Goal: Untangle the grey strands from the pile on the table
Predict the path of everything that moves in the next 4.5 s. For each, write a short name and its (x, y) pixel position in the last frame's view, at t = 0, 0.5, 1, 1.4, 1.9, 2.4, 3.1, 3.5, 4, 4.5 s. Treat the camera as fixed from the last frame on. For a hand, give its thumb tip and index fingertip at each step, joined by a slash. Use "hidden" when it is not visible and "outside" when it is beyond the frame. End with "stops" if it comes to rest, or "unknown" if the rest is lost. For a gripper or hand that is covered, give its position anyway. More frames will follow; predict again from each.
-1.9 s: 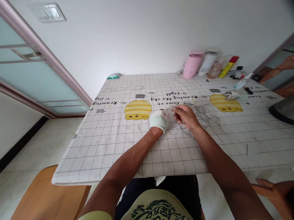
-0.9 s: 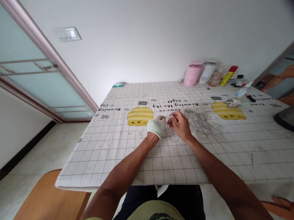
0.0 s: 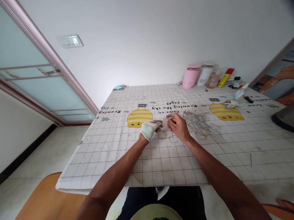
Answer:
left hand: (162, 123)/(163, 123) (156, 117)/(158, 114) (155, 117)/(158, 117) (156, 118)/(159, 117) (160, 120)/(162, 119) (162, 121)/(165, 121) (161, 123)/(161, 117) (162, 125)/(165, 123) (160, 119)/(161, 118) (159, 118)/(161, 118)
right hand: (167, 119)/(167, 119) (166, 120)/(165, 122) (165, 124)/(163, 124) (167, 123)/(164, 123) (166, 122)/(164, 124) (165, 121)/(165, 122) (168, 120)/(168, 123) (166, 123)/(166, 125) (166, 122)/(166, 123) (166, 122)/(166, 126)

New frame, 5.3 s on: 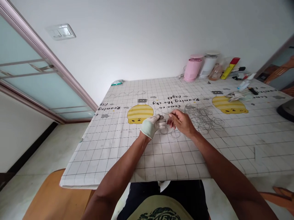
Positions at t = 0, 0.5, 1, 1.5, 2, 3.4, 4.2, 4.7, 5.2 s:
single grey strand: (166, 116) (165, 116) (164, 116) (167, 116) (166, 119) (160, 121) (159, 119) (161, 116) (161, 116)
left hand: (162, 112)/(161, 118) (160, 113)/(160, 115) (158, 112)/(158, 113) (162, 117)/(163, 116) (164, 120)/(166, 119) (158, 119)/(158, 124) (159, 116)/(158, 118) (160, 119)/(161, 115) (157, 118)/(160, 117)
right hand: (169, 115)/(170, 118) (170, 114)/(171, 117) (166, 116)/(169, 121) (178, 108)/(174, 110) (168, 116)/(167, 117) (169, 123)/(163, 122) (164, 121)/(167, 120) (167, 119)/(162, 114) (169, 120)/(163, 116)

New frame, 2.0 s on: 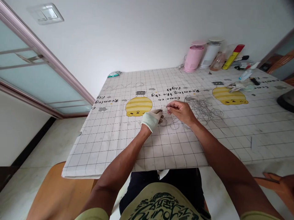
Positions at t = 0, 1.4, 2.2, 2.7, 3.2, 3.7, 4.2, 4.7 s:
single grey strand: (165, 110) (161, 112) (160, 110) (161, 107) (160, 108) (163, 107) (163, 105) (160, 105)
left hand: (163, 112)/(165, 111) (157, 111)/(157, 116) (158, 108)/(157, 110) (159, 111)/(160, 108) (156, 110)/(159, 109) (160, 110)/(162, 108) (158, 108)/(160, 107) (151, 104)/(156, 106)
right hand: (167, 108)/(166, 109) (168, 115)/(162, 114) (163, 113)/(166, 112) (166, 111)/(161, 106) (168, 112)/(162, 108) (169, 110)/(163, 107) (170, 108)/(165, 105) (171, 108)/(166, 105)

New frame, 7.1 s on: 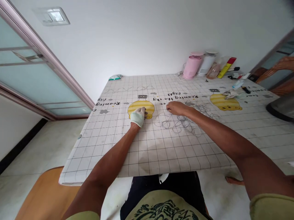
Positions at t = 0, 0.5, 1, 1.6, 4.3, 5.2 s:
tangled pile of grey strands: (191, 119) (190, 120) (191, 120) (197, 117) stops
single grey strand: hidden hidden hidden (159, 115) (152, 114) (154, 114)
left hand: (144, 108)/(147, 111) (146, 109)/(148, 114) (151, 113)/(152, 117) (156, 115)/(159, 119) unknown
right hand: (170, 111)/(169, 112) (186, 100)/(183, 103) (191, 95)/(189, 97) (158, 115)/(158, 116) (159, 114)/(153, 113) (158, 114)/(155, 115)

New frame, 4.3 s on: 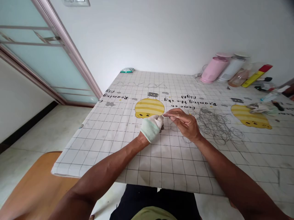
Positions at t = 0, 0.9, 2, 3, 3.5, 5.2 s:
right hand: (172, 118)/(165, 116) (170, 117)/(165, 118) (173, 113)/(170, 117) (172, 116)/(168, 117) (166, 120)/(164, 119) (170, 121)/(165, 121)

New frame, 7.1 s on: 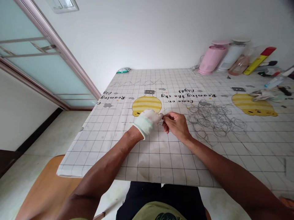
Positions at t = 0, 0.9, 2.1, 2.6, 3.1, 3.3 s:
right hand: (164, 119)/(164, 122) (166, 117)/(166, 118) (167, 115)/(162, 115) (168, 114)/(164, 115) stops

